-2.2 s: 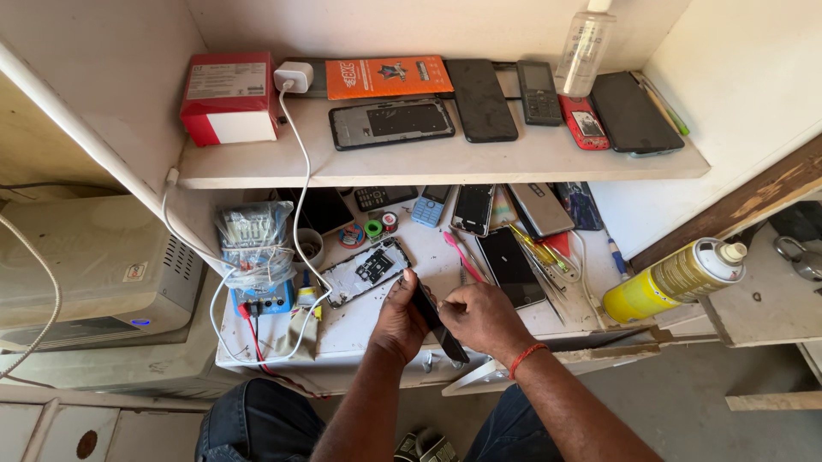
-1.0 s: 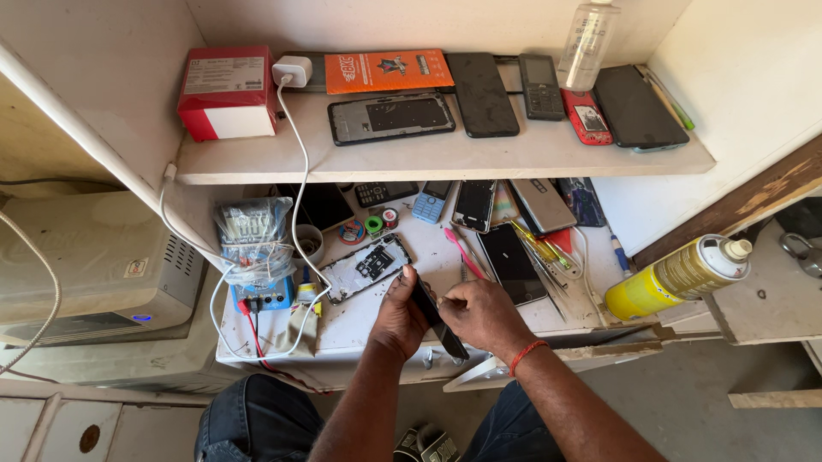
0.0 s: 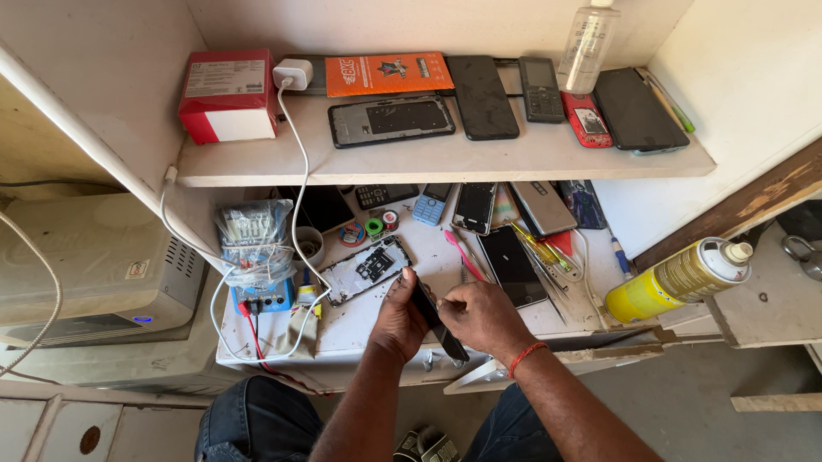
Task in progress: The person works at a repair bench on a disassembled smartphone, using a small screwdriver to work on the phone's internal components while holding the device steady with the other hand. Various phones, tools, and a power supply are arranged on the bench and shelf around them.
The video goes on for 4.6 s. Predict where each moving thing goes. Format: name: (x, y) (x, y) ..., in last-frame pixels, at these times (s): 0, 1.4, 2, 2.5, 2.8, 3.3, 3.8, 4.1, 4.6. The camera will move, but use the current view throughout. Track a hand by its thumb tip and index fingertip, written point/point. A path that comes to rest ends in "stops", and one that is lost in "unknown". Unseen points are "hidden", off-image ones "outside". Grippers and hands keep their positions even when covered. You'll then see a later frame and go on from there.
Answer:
opened smartphone with exposed battery: (437, 321) (466, 258) (445, 288) (434, 293) (439, 298) (444, 297) (453, 299) stops
left hand: (403, 270)/(417, 285) (368, 247)/(410, 246) (438, 298)/(444, 289) (433, 296)/(426, 294) (351, 312)/(346, 311) (269, 276)/(265, 291) (266, 263)/(268, 271) (276, 268)/(277, 283) (275, 278)/(271, 280)
right hand: (440, 306)/(446, 310) (478, 271)/(484, 270) (447, 314)/(452, 292) (435, 343)/(434, 309) (427, 345)/(440, 307) (429, 346)/(442, 305) (436, 346)/(447, 306) stops

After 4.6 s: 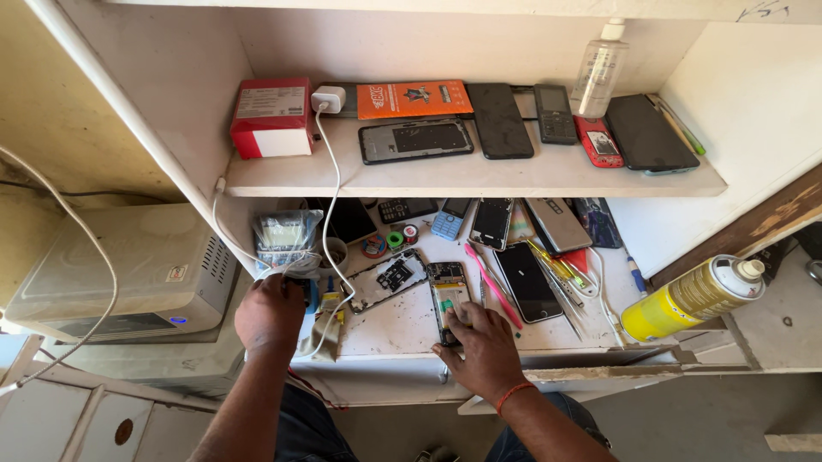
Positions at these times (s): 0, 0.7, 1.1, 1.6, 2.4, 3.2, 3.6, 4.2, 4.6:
small silver screwdriver: (482, 290) (482, 290) (488, 303) (496, 319) (515, 327) (506, 306) (509, 315) (503, 315) (499, 316)
left hand: (289, 283)/(285, 285) (432, 361)/(430, 334) (437, 355)/(449, 328) (449, 350)/(423, 341) (431, 340)/(406, 347) (422, 342)/(406, 350) stops
right hand: (437, 351)/(448, 313) (444, 358)/(446, 313) (450, 345)/(456, 312) (488, 327)/(494, 313) (511, 324)/(516, 322) (494, 311)/(516, 287) (503, 314)/(542, 286) (495, 316)/(533, 288) (491, 317)/(529, 288)

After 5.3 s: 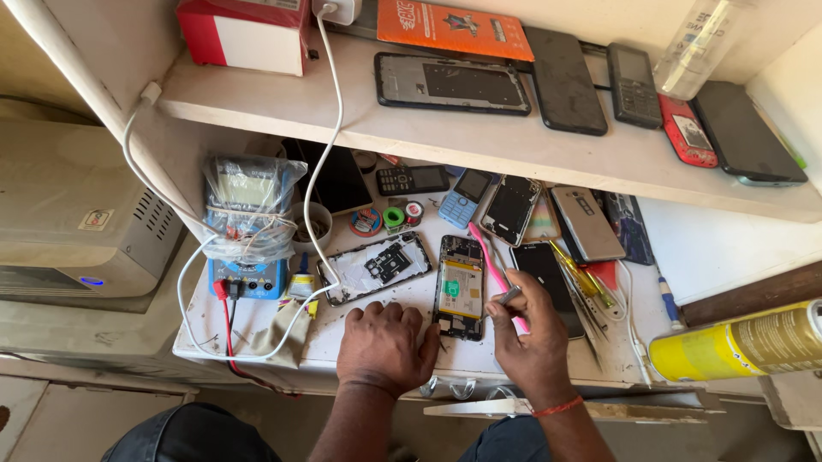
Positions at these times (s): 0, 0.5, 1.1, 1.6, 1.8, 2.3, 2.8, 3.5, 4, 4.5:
small silver screwdriver: (503, 300) (507, 305) (509, 306) (510, 307) (510, 308) (514, 318) (516, 317) (509, 315) (510, 303) (510, 304)
right hand: (490, 308)/(511, 272) (490, 314)/(522, 281) (497, 316)/(531, 272) (500, 317)/(526, 272) (502, 312)/(523, 269) (500, 316)/(514, 314) (502, 316)/(523, 323) (503, 323)/(506, 300) (497, 310)/(512, 271) (495, 311)/(539, 263)

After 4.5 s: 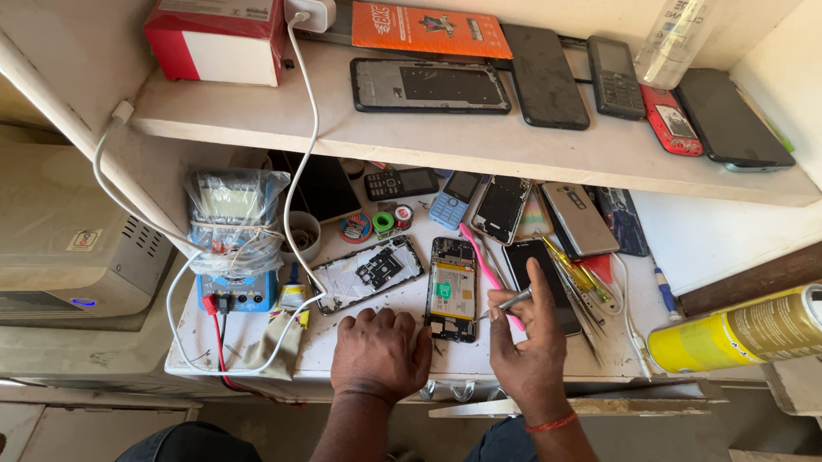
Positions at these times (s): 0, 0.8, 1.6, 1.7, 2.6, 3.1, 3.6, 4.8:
small silver screwdriver: (507, 303) (508, 303) (507, 303) (506, 303) (503, 303) (510, 305) (485, 309) (512, 318)
right hand: (492, 310)/(535, 260) (495, 312)/(533, 260) (491, 313)/(524, 266) (498, 314)/(531, 262) (495, 313)/(526, 260) (502, 316)/(540, 266) (483, 322)/(480, 311) (501, 320)/(507, 323)

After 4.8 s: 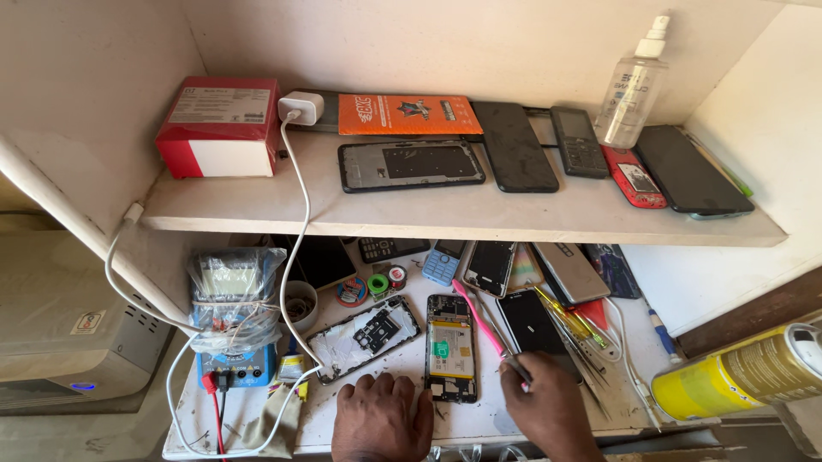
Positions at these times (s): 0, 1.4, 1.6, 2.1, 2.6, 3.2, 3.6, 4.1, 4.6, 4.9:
small silver screwdriver: (516, 367) (496, 367) (496, 368) (492, 365) (482, 373) (490, 364) (496, 365) (503, 371) stops
right hand: (505, 371)/(512, 373) (491, 373)/(505, 340) (491, 374)/(504, 342) (474, 379)/(495, 331) (476, 387)/(476, 338) (472, 380)/(491, 325) (481, 372)/(496, 323) (481, 369)/(504, 366) (487, 380)/(511, 378) (492, 382)/(515, 379)

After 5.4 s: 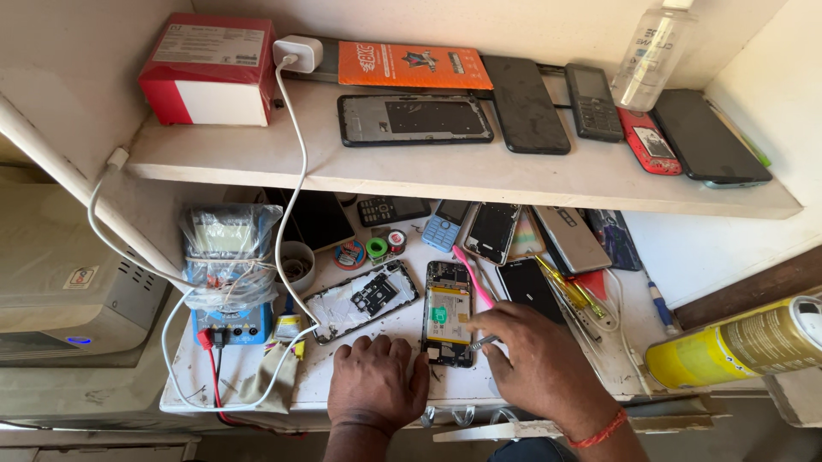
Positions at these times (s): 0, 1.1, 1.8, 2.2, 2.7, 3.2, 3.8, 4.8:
small silver screwdriver: (485, 340) (489, 342) (499, 338) (506, 342) (504, 343) (512, 340) (521, 347) (503, 357)
right hand: (478, 349)/(467, 324) (487, 351)/(484, 336) (484, 349)/(499, 343) (485, 352)/(515, 359) (486, 348)/(488, 338) (495, 339)/(501, 333) (511, 350)/(518, 341) (506, 375)/(495, 321)

